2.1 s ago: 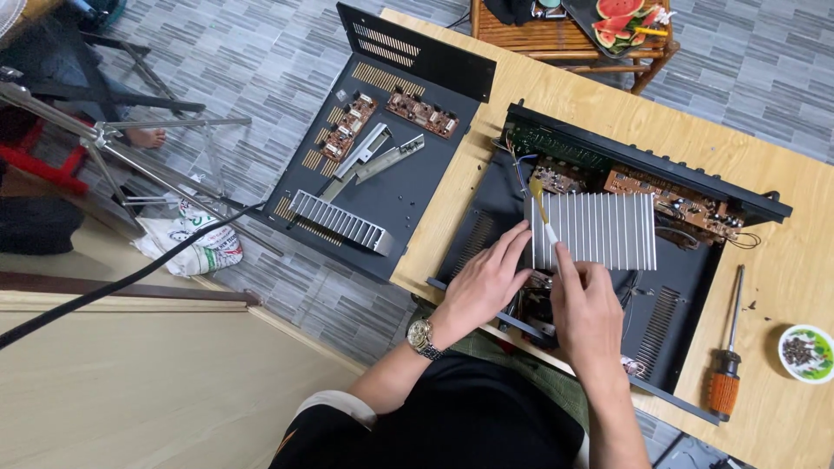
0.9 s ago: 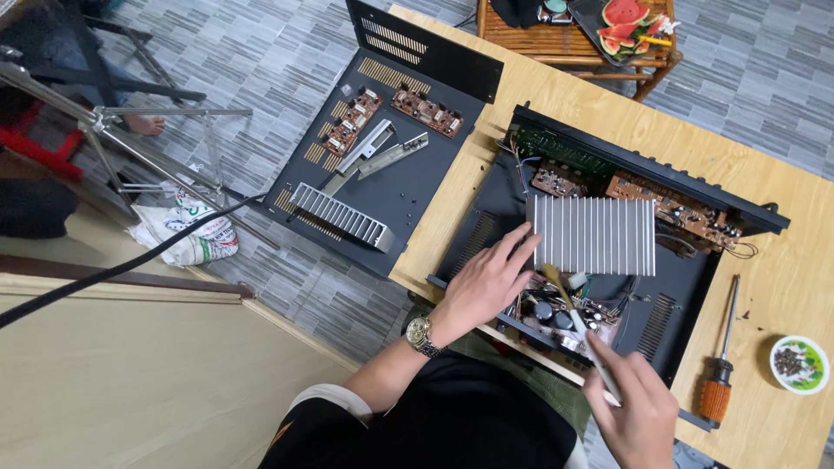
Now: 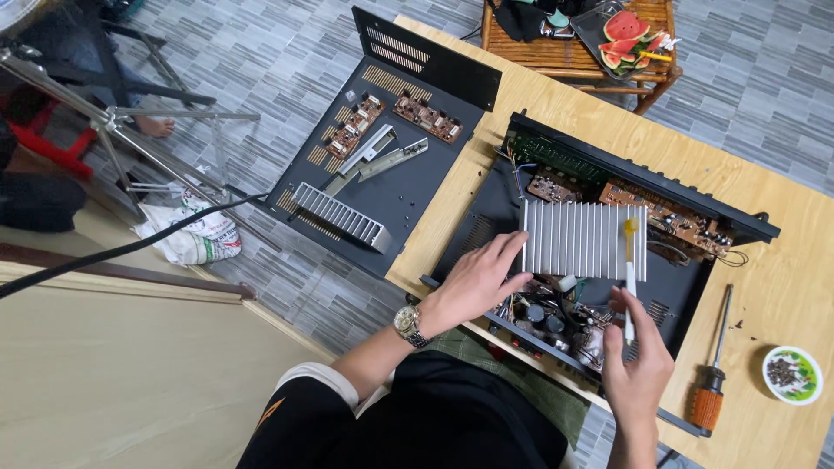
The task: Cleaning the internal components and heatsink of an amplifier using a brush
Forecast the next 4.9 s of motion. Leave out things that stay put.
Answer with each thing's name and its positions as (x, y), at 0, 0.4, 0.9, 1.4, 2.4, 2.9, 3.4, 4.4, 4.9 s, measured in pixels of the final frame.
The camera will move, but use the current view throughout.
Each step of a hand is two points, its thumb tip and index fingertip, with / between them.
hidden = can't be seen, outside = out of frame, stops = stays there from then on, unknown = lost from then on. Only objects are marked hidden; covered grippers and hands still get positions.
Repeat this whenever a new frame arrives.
white and yellow toothbrush: (631, 278) (658, 277) (675, 280) (712, 289) (705, 286) (700, 286) (701, 287) (601, 270) (600, 271)
large finned aluminium heatsink: (584, 240) (587, 240) (581, 238) (609, 204) (611, 211) (615, 214) (609, 217) (618, 217) (618, 215)
left hand: (529, 276)/(525, 232) (541, 248)/(526, 195) (540, 220)/(523, 211) (550, 207)/(549, 176) (549, 229)/(550, 196) (549, 230)/(549, 200) (544, 238)/(546, 205) (553, 254)/(549, 217) (554, 253)/(545, 216)
right hand: (612, 324)/(623, 291) (634, 326)/(641, 294) (643, 325)/(658, 296) (681, 343)/(686, 311) (676, 343)/(682, 311) (675, 341)/(678, 311) (678, 350)/(675, 315) (616, 304)/(607, 278) (620, 307)/(607, 281)

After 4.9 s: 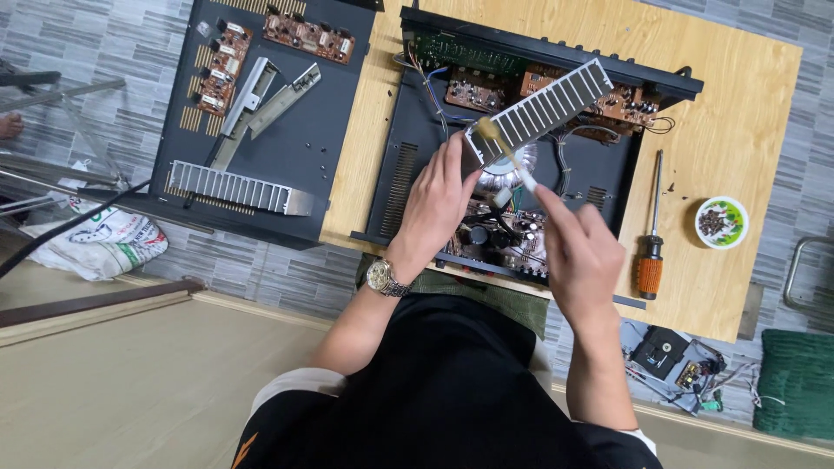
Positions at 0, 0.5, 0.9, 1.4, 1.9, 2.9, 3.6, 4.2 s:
white and yellow toothbrush: (529, 182) (541, 178) (554, 169) (641, 143) (578, 159) (573, 152) (604, 165) (609, 185)
right hand: (556, 215)/(538, 191) (565, 206)/(547, 186) (580, 197)/(560, 174) (659, 179)/(645, 152) (601, 188)/(585, 168) (593, 192)/(581, 158) (620, 211)/(614, 177) (637, 208)/(621, 196)

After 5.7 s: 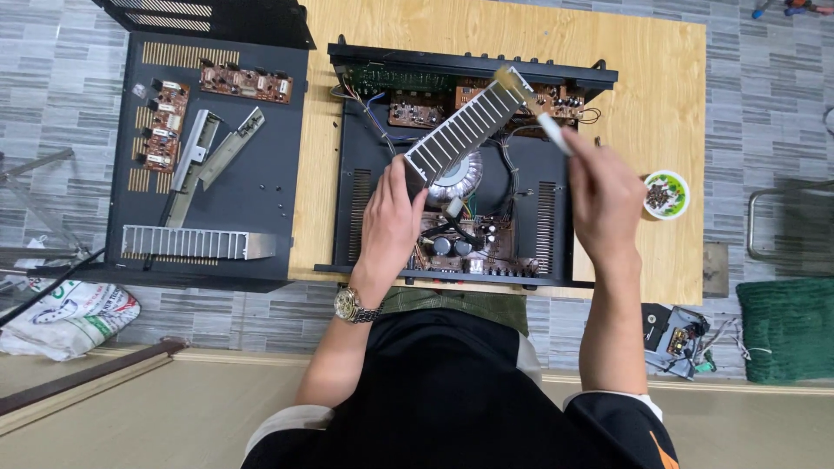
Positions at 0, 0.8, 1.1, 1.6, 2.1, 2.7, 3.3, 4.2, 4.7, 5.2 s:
white and yellow toothbrush: (553, 130) (600, 117) (529, 164) (535, 162) (475, 194) (486, 176) (461, 192) (494, 193) stops
right hand: (574, 159)/(562, 136) (622, 142)/(611, 124) (558, 182)/(542, 168) (559, 185)/(544, 167) (502, 215)/(484, 199) (505, 202)/(489, 185) (491, 214)/(470, 200) (526, 213)/(504, 201) (540, 218)/(515, 205) (536, 216)/(512, 203)

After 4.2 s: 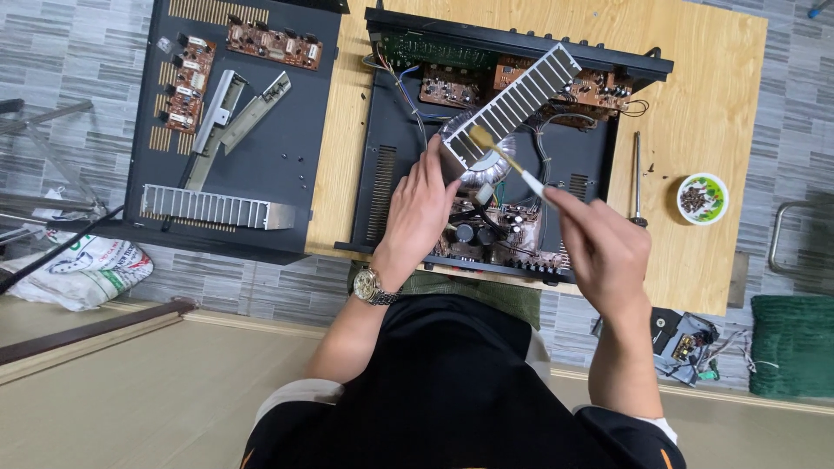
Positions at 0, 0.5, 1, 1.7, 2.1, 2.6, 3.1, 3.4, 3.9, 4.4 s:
white and yellow toothbrush: (534, 184) (544, 190) (539, 188) (526, 175) (531, 169) (537, 159) (516, 165) (553, 149) (587, 128) (577, 117)
right hand: (566, 208)/(544, 194) (580, 215)/(556, 199) (576, 212)/(552, 197) (559, 204)/(538, 187) (565, 194)/(542, 176) (567, 187)/(547, 167) (548, 191)/(527, 173) (589, 179)/(565, 161) (612, 157)/(591, 140) (603, 140)/(585, 125)

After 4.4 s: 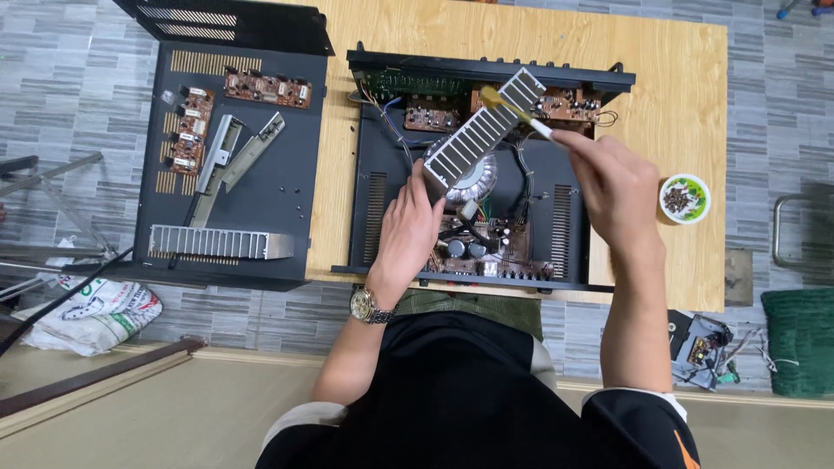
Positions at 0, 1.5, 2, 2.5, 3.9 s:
white and yellow toothbrush: (543, 130) (562, 153) (553, 157) (547, 161) (538, 179)
right hand: (570, 150)/(551, 137) (590, 181)/(580, 160) (583, 183)/(563, 164) (581, 186)/(558, 169) (568, 204)/(545, 187)

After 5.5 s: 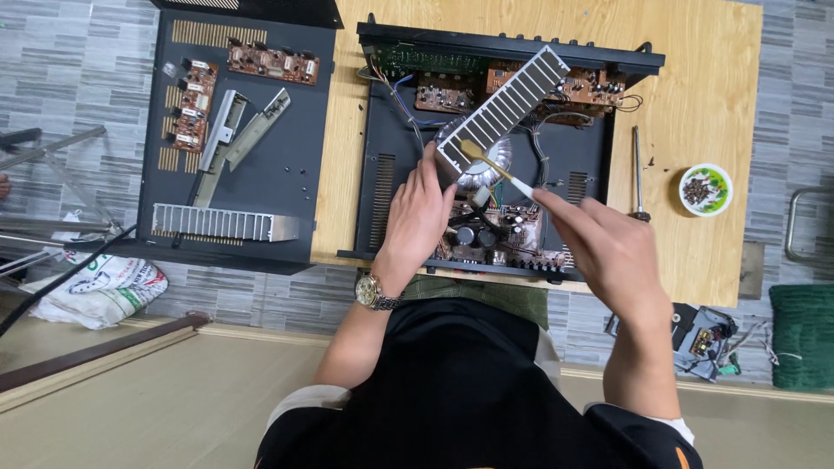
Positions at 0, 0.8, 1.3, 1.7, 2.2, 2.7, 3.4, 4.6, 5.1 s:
white and yellow toothbrush: (524, 188) (536, 163) (523, 167) (574, 172) (601, 172) (554, 139) (592, 135) (639, 112) (609, 96)
right hand: (561, 211)/(537, 200) (565, 197)/(545, 175) (554, 195)/(533, 172) (602, 202)/(586, 172) (630, 203)/(611, 176) (582, 179)/(559, 148) (619, 176)/(606, 145) (660, 150)/(643, 119) (637, 130)/(619, 103)

